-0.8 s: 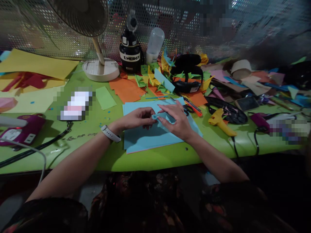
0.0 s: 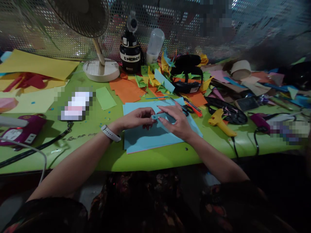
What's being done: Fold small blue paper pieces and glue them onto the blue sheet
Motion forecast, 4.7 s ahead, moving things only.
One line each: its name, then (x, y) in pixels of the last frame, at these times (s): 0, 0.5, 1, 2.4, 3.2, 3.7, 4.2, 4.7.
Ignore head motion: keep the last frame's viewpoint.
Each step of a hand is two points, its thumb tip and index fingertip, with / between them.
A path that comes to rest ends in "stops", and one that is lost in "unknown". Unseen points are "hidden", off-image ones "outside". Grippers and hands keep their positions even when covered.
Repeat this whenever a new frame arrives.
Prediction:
left hand: (157, 122)/(154, 119) (159, 125)/(151, 121) (158, 125)/(154, 118) (80, 81)/(87, 95) (81, 85)/(91, 99) (87, 88)/(93, 99) (90, 89)/(95, 99) (78, 86)/(91, 99)
right hand: (160, 118)/(157, 108) (162, 117)/(157, 109) (160, 116)/(157, 107) (221, 131)/(228, 123) (217, 127)/(226, 117) (212, 124)/(218, 117) (200, 113)/(205, 100) (105, 140)/(103, 125)

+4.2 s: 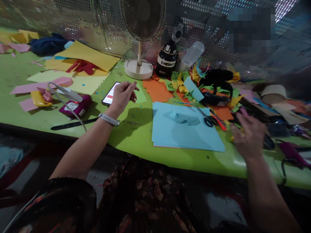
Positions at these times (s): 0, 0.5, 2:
left hand: (137, 82)/(138, 91) (132, 77)/(135, 90) (172, 122)/(177, 106)
right hand: (230, 125)/(236, 114) (136, 128)/(135, 115) (211, 102)/(193, 104)

